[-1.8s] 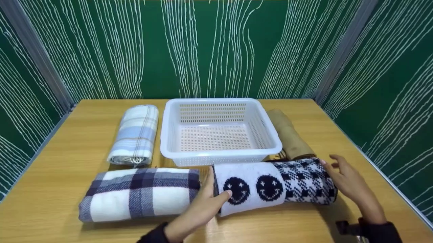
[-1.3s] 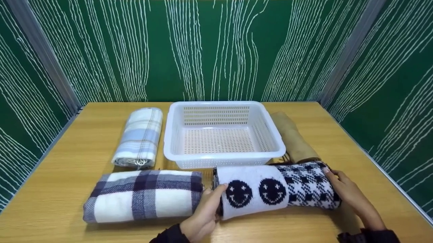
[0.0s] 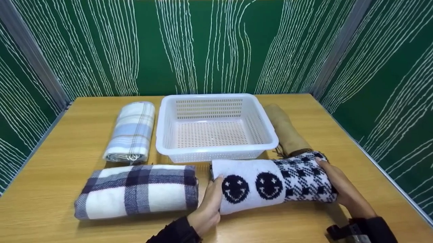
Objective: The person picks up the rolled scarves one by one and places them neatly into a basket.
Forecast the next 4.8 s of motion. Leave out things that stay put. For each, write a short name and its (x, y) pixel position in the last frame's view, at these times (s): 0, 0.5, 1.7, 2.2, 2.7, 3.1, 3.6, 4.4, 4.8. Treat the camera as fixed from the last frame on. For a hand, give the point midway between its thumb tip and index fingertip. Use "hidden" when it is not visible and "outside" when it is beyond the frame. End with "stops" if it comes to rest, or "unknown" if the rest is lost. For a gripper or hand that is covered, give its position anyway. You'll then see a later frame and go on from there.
black and white smiley houndstooth scarf: (273, 182) (280, 180) (235, 150) (222, 134) (222, 114) (220, 104) (216, 101) stops
left hand: (224, 176) (224, 175) (173, 145) (170, 128) (173, 106) (174, 97) (172, 95) (171, 99) (175, 100)
right hand: (328, 159) (334, 155) (304, 121) (287, 110) (284, 93) (282, 86) (274, 83) (267, 88) (265, 90)

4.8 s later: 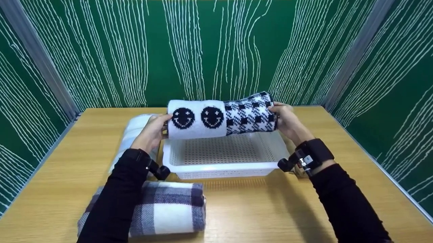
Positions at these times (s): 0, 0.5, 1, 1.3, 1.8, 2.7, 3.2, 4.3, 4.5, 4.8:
black and white smiley houndstooth scarf: (222, 117) (223, 120) (222, 123) (222, 128) (221, 132) (221, 136) stops
left hand: (183, 114) (185, 117) (188, 118) (188, 120) (190, 121) (194, 125) (191, 125) (171, 124) (168, 129) (164, 142)
right hand: (276, 105) (278, 108) (272, 112) (269, 113) (268, 116) (269, 123) (271, 121) (272, 119) (270, 123) (261, 132)

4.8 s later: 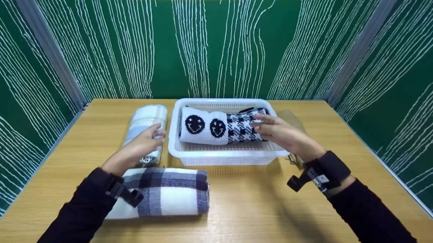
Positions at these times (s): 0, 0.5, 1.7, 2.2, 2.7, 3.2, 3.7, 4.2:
left hand: (170, 130) (153, 151) unknown
right hand: (265, 123) (251, 142) (225, 185) (215, 182) (207, 182) (208, 180) (211, 181) (213, 180)

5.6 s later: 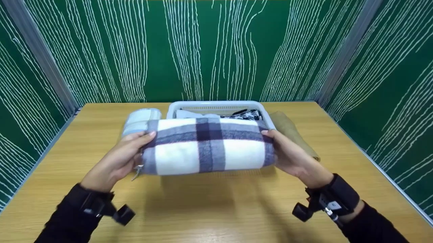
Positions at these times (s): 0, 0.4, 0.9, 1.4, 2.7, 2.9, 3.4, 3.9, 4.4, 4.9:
purple and white plaid scarf: (210, 146) (223, 133) (224, 130) (222, 131) (222, 136) stops
left hand: (166, 133) (182, 121) (188, 121) (188, 121) (189, 122) (191, 125) (191, 127) (192, 130) stops
right hand: (267, 130) (278, 119) (276, 117) (272, 119) (269, 126) (269, 126) (267, 130) (267, 134) stops

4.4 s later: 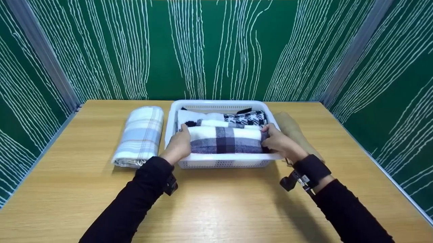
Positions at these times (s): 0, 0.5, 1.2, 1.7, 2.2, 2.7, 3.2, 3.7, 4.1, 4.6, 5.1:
light blue and white plaid scarf: (139, 136) (139, 136) (139, 136) (139, 136) (140, 136) (141, 136) (140, 138) (136, 146) (132, 152) (129, 159) (124, 165)
left hand: (192, 132) (190, 130) (158, 122) (153, 134) (154, 137) (154, 140) (152, 144) (147, 154) (142, 161) (134, 168) (126, 171)
right hand: (271, 138) (273, 137) (289, 122) (285, 127) (282, 131) stops

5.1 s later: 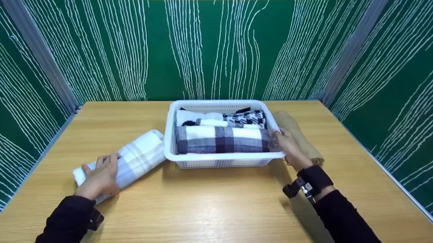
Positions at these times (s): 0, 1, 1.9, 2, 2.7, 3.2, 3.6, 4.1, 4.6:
light blue and white plaid scarf: (123, 166) (121, 176) (124, 184) (124, 185) (126, 189) (128, 192) (134, 194) (142, 194) (151, 196)
left hand: (125, 173) (122, 179) (129, 185) (128, 185) (129, 191) (131, 192) (135, 195) (144, 196) (151, 194)

